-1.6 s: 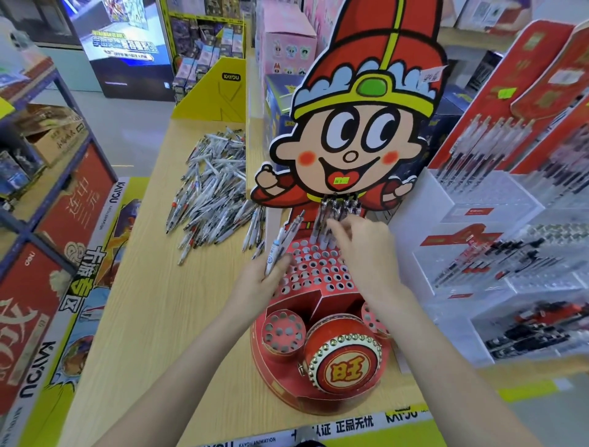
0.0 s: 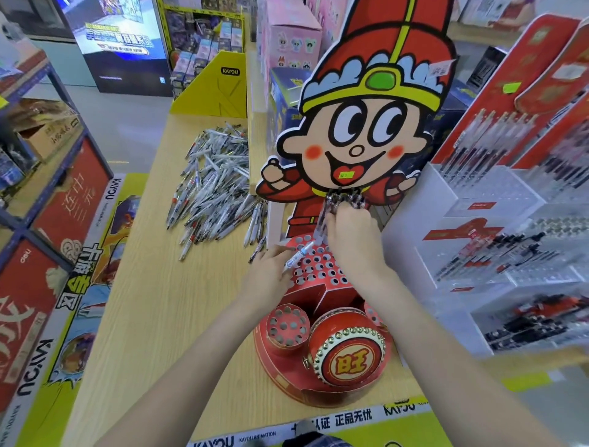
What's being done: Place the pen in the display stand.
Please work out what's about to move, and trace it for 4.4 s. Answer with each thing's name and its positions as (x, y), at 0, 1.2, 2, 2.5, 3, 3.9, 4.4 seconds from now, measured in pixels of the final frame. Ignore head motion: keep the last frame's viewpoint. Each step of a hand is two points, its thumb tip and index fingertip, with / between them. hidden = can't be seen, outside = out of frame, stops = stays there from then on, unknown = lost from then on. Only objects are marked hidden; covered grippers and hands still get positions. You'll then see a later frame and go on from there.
white printed pen: (298, 256) outside outside outside outside hidden hidden
left hand: (286, 263)/(293, 241) outside outside outside outside (430, 327)/(434, 308) (146, 343)/(154, 327)
right hand: (336, 211)/(338, 217) outside outside outside outside (519, 312)/(499, 280) (222, 302)/(222, 279)

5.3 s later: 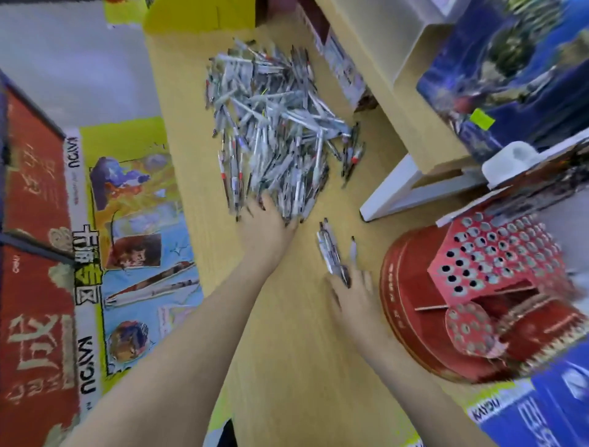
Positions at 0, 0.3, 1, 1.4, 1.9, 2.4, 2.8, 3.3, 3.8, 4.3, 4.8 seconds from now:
small bunch of clear pens: hidden (261, 205) (253, 295) (307, 292) (579, 263) (527, 231) (496, 235) (520, 238) (577, 235) outside outside
bunch of assorted pens: (333, 253) (332, 246) (326, 289) (476, 274) outside outside outside (577, 176) outside outside outside
gold-topped white pen: hidden hidden hidden hidden hidden (531, 222) (504, 226) (524, 224) outside outside outside
left hand: (293, 215)/(259, 193) (263, 232)/(255, 219) (249, 329)/(248, 336) (334, 308)/(330, 303) (568, 302)/(545, 344) (527, 260)/(520, 293) (494, 262)/(501, 278) (515, 261)/(531, 283) (586, 272)/(571, 297) outside outside
right hand: (332, 297)/(329, 282) (329, 269)/(352, 255) (302, 269)/(306, 278) (439, 267)/(444, 282) (580, 360)/(583, 351) outside outside (570, 192)/(568, 196) outside outside outside

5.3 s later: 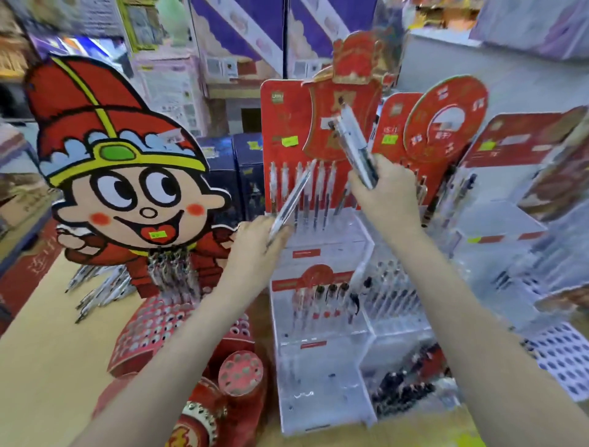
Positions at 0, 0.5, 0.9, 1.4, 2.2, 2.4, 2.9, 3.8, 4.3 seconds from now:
small bunch of clear pens: (290, 203) (285, 199) (287, 199) (277, 200) (274, 189) (272, 217) stops
bunch of assorted pens: (354, 147) (350, 148) (349, 151) (395, 166) (403, 141) (388, 134) (380, 132) (364, 163) (392, 159)
gold-topped white pen: hidden hidden hidden (312, 202) (359, 198) (358, 187) (357, 190) (349, 198) (349, 190)
left hand: (286, 222)/(284, 240) (283, 219)/(283, 232) (283, 218)/(285, 228) (290, 222)/(290, 219) (290, 210)/(288, 211) (281, 231)/(279, 225) (284, 232)/(280, 221) (286, 232)/(283, 226) (286, 231)/(284, 226)
right hand: (352, 171)/(362, 180) (340, 169)/(351, 180) (342, 176)/(344, 184) (357, 172)/(360, 185) (375, 169)/(378, 171) (376, 156)/(381, 171) (376, 155)/(387, 166) (354, 177)/(361, 189) (365, 172)/(371, 179)

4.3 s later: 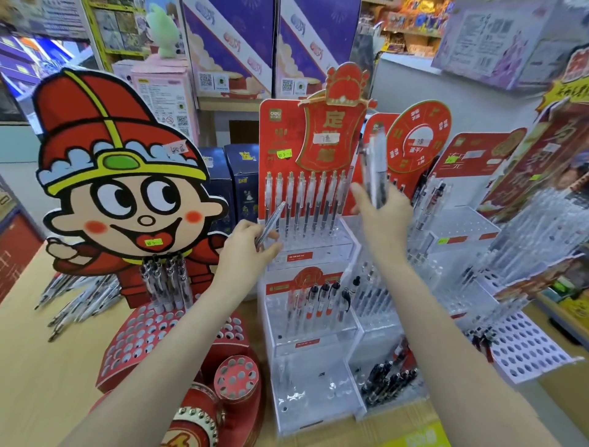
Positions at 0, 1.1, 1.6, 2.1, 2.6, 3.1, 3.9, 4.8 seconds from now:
small bunch of clear pens: (270, 225) (263, 207) (126, 323) (129, 328) (139, 324) (136, 325) (137, 323) hidden
bunch of assorted pens: (375, 170) (327, 227) (233, 269) (182, 282) (165, 281) (162, 276) (176, 269) (198, 328)
clear pen with grey grip: hidden (304, 265) (213, 318) (165, 311) (155, 306) (169, 301) hidden hidden
left hand: (281, 236)/(278, 232) (294, 226)/(291, 223) (150, 329)/(152, 328) (144, 346)/(138, 332) (146, 345)/(141, 321) (146, 344)/(140, 320) (145, 346)/(138, 329) (96, 320)/(98, 324)
right hand: (353, 182)/(357, 188) (296, 251)/(302, 251) (222, 288)/(218, 296) (179, 300)/(189, 306) (178, 299)/(178, 313) (170, 295)/(186, 290) (170, 282)/(188, 285) (167, 342)/(179, 342)

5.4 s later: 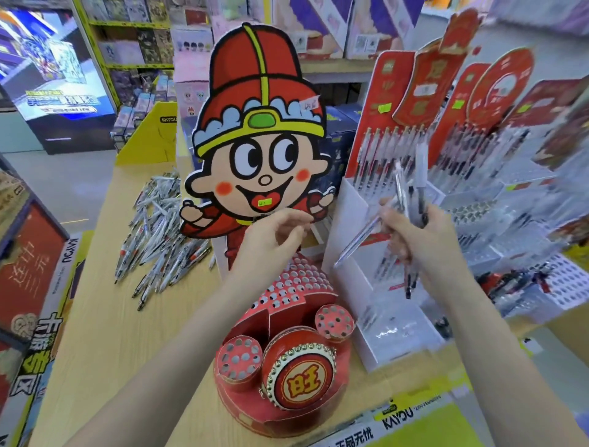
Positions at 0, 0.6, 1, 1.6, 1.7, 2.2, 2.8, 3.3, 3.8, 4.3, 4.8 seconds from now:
bunch of assorted pens: (413, 212) (388, 126) (376, 120) (356, 139) (356, 140) (382, 146) (446, 190) (418, 206) (568, 255) outside (571, 227)
gold-topped white pen: (359, 240) (378, 161) (377, 162) (364, 175) (364, 175) (363, 167) (363, 157) (363, 157) (363, 157) hidden hidden
white printed pen: hidden hidden hidden hidden hidden hidden (404, 198) (412, 243) (548, 247) outside (580, 239)
left hand: (298, 227)/(315, 221) (354, 215)/(361, 196) (350, 212)/(360, 198) (348, 211)/(362, 198) (348, 209)/(362, 198) (354, 202)/(363, 188) (371, 178)/(377, 174) (389, 205)/(386, 212) (541, 240)/(534, 240) (559, 250)/(554, 238) (546, 260)/(550, 250)
right hand: (382, 208)/(383, 213) (389, 144)/(399, 155) (388, 136)/(396, 145) (368, 156)/(374, 162) (368, 156)/(372, 161) (372, 163)/(380, 174) (424, 193)/(421, 206) (400, 240)/(393, 228) (533, 259)/(557, 269) outside (577, 236)/(585, 242)

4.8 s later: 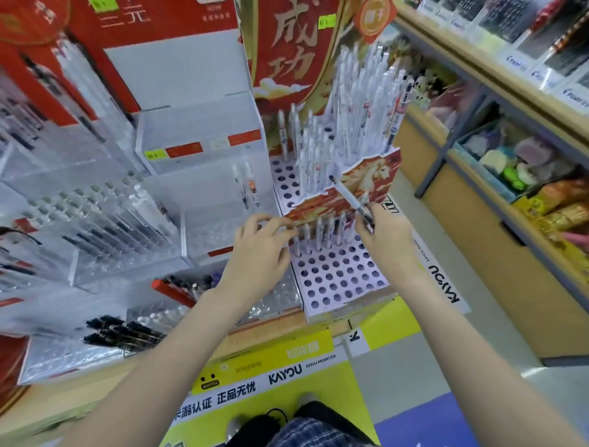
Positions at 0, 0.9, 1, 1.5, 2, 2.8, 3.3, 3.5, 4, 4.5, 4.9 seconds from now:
bunch of assorted pens: (352, 201) (350, 219) (359, 217) (340, 242) hidden hidden hidden hidden hidden hidden hidden
clear pen with grey grip: hidden hidden hidden hidden (298, 210) outside outside outside outside outside outside
clear pen with frosted grip: hidden hidden hidden hidden (375, 184) outside outside outside outside outside outside
left hand: (281, 254)/(292, 239) (280, 248)/(293, 236) (280, 245)/(293, 232) (317, 223)/(320, 217) (247, 219)/(247, 207) outside outside outside outside outside outside
right hand: (357, 214)/(365, 223) (351, 231)/(363, 237) (353, 226)/(373, 239) (326, 253)/(318, 260) (347, 224)/(336, 212) outside outside outside outside outside outside

